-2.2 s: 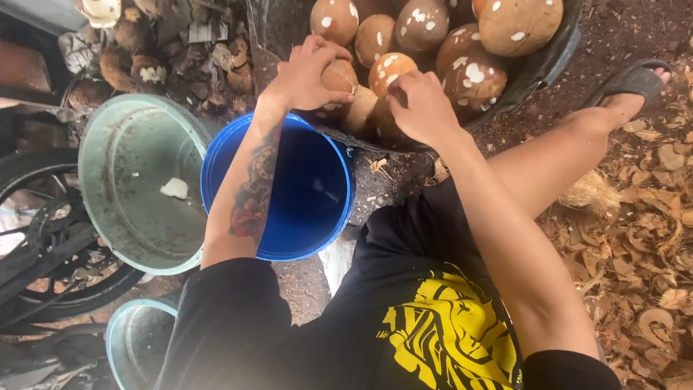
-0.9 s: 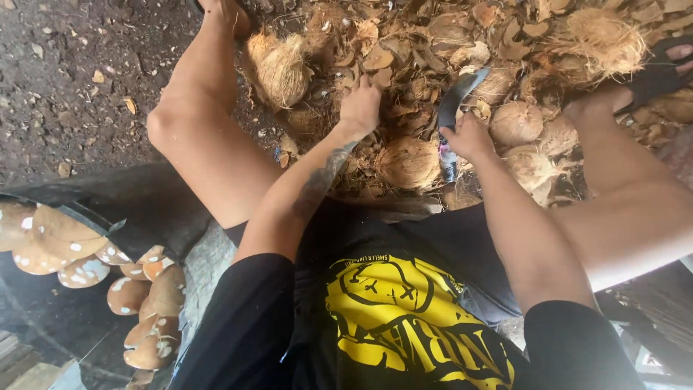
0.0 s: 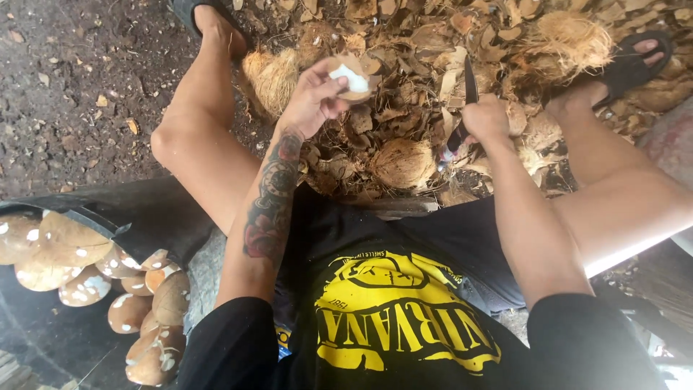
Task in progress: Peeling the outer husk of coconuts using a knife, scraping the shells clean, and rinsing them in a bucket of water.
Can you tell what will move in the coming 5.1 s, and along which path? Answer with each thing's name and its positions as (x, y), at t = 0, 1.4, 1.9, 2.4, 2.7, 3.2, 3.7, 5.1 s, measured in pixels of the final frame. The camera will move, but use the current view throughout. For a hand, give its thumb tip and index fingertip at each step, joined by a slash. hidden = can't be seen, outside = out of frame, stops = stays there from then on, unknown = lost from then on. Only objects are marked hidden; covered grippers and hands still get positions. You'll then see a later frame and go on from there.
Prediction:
curved machete knife: (468, 103) (436, 144) (417, 152) (386, 159) (385, 163) (382, 153) (377, 150) (437, 113)
small piece of coconut flesh: (351, 79) (345, 113) (359, 110) (374, 109) (378, 114) (379, 121) (375, 122) (368, 115)
left hand: (349, 81)/(354, 63) (362, 93)/(360, 97) (369, 74)/(370, 93) (376, 75)/(392, 91) (384, 83)/(400, 97) (400, 93)/(394, 103) (396, 97)/(393, 102) (356, 88)/(349, 102)
right hand: (477, 125)/(471, 121) (439, 169)/(441, 176) (422, 176)/(425, 173) (400, 184)/(398, 161) (389, 175)/(395, 153) (388, 176)/(389, 166) (381, 178)/(383, 159) (435, 72)/(449, 69)

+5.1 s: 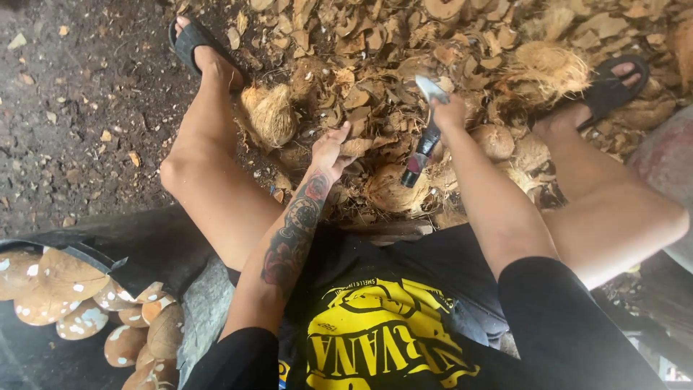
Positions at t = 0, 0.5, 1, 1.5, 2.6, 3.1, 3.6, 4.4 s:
curved machete knife: (427, 141) (424, 177) (424, 177) (424, 177) (424, 177) (424, 177) (424, 177) (431, 150)
small piece of coconut flesh: (360, 145) (368, 131) (372, 128) (278, 112) outside hidden hidden hidden
cracked peeled brown coconut: (152, 379) (152, 379) (152, 379) (152, 379) outside outside stops
left hand: (347, 121)/(341, 133) (362, 121)/(362, 132) (365, 130)/(365, 121) (189, 219)/(191, 206) outside outside (261, 166)/(234, 149) (406, 209)/(381, 165)
right hand: (423, 102)/(436, 98) (378, 108)/(380, 106) (379, 118)/(376, 114) (289, 105)/(283, 96) outside (115, 371)/(100, 382) (381, 77)/(379, 78) (413, 170)/(438, 159)

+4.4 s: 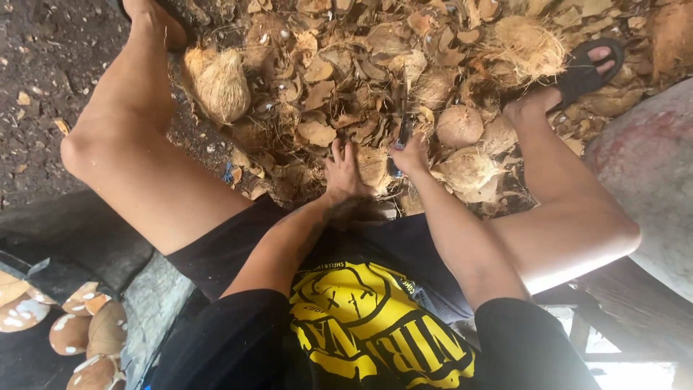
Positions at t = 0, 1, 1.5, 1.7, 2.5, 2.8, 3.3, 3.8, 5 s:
curved machete knife: (403, 130) (401, 127) (401, 114) (389, 122) (447, 302) (348, 194) (350, 198) (356, 187) (391, 96)
fibrous whole coconut: (370, 169) (355, 168) (325, 125) (296, 141) (280, 122) (277, 119) (270, 140) (266, 122) (280, 129)
left hand: (374, 192)/(350, 144) (367, 154)/(344, 144) (263, 101)/(285, 58) (195, 139)/(246, 109) (225, 113)/(255, 101) (224, 106)/(259, 95) (223, 108)/(252, 100) (217, 115)/(244, 100) (245, 108)/(286, 99)
right hand: (382, 152)/(409, 140) (383, 154)/(385, 144) (383, 136)/(388, 138) (361, 155)/(362, 136) (367, 266)/(374, 261) (346, 232)/(349, 239) (362, 222)/(364, 234) (366, 215)/(369, 222) (383, 138)/(398, 135)

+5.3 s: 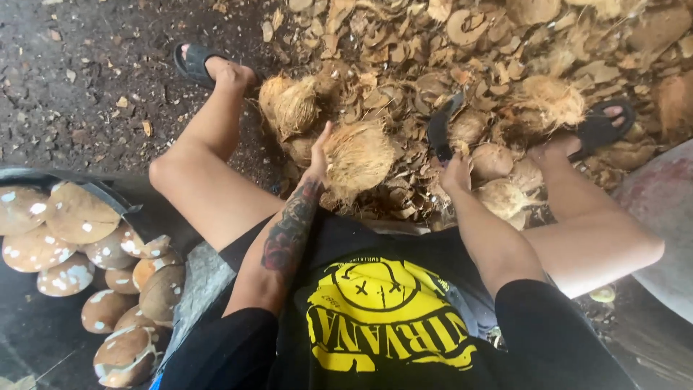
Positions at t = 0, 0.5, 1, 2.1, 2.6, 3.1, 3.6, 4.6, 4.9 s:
curved machete knife: (440, 132) (462, 99) stops
fibrous whole coconut: (357, 158) (372, 172) (374, 183) (348, 151) (400, 142) (434, 125) (409, 126) (398, 116) (389, 125)
broad strip of coconut husk: hidden hidden hidden (390, 128) (459, 68) (490, 51) outside (582, 96) (582, 96)
left hand: (314, 129)/(335, 135) (363, 114)/(384, 129) (362, 139)/(373, 154) (343, 84)/(359, 86) (434, 131)/(473, 73) (398, 107)/(437, 100) (388, 101)/(427, 98) (378, 86)/(397, 100) (371, 85)/(404, 105)
right hand: (440, 174)/(454, 163) (350, 194)/(355, 154) (361, 154)/(379, 177) (399, 73)/(394, 121) outside/(486, 37) (567, 30)/(559, 19) (687, 47)/outside (384, 128)/(390, 89) (476, 57)/(443, 114)

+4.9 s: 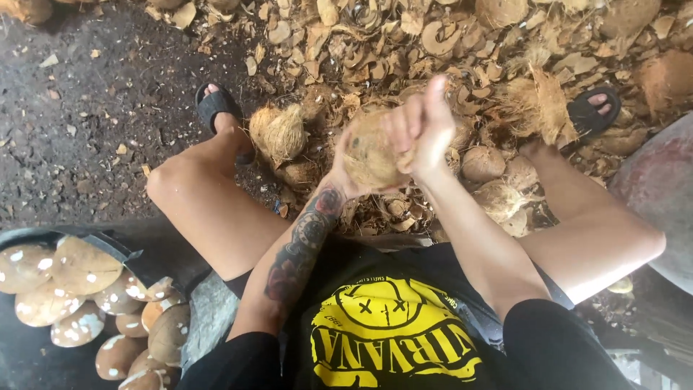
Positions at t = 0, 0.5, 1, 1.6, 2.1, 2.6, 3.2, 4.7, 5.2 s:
fibrous whole coconut: (376, 149) (405, 160) (375, 133) (384, 135) (366, 141) (369, 145) (370, 167) (390, 163) (382, 172)
stringy strip of coconut husk: (409, 152) (515, 104) (541, 107) (543, 117) stops
long tuft of coconut husk: hidden hidden hidden hidden hidden hidden (393, 151) (587, 64) (415, 122)
left hand: (355, 113)/(391, 125) (398, 126)/(434, 119) (341, 115)/(370, 119) (359, 101)/(381, 119) (344, 113)/(371, 128) (346, 117)/(376, 135) (384, 151)/(409, 121) (356, 156)/(387, 139) (365, 163)/(372, 137)
right hand: (445, 82)/(421, 138) (654, 41)/(572, 77) (586, 107)/(596, 112) (361, 113)/(371, 95) (391, 80)/(371, 90) (389, 84)/(377, 99) (488, 63)/(403, 95) (509, 46)/(578, 43) (401, 130)/(405, 131)

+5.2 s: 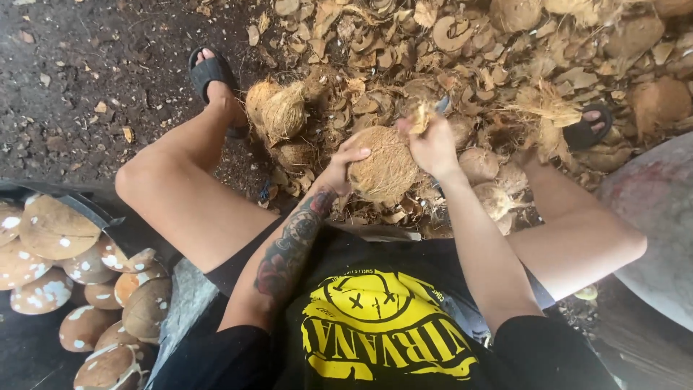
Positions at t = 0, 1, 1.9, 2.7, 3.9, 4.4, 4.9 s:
curved machete knife: (441, 110) (441, 110) (441, 110) (422, 150) (371, 185) (373, 191) (389, 198)
fibrous whole coconut: (382, 164) (388, 166) (381, 136) (330, 137) (327, 146) (329, 147) (335, 149)
long tuft of coconut husk: (420, 117) (565, 68) (559, 113) stops
left hand: (367, 153)/(375, 128) (372, 155)/(384, 143) (366, 102)/(362, 96) (291, 118)/(320, 111) (300, 137)/(329, 137) stops
right hand: (406, 123)/(409, 125) (563, 98)/(575, 68) (417, 100)/(408, 107) (415, 176)/(421, 175) (385, 212)/(389, 233) (382, 227)/(386, 230) (380, 218)/(382, 224)

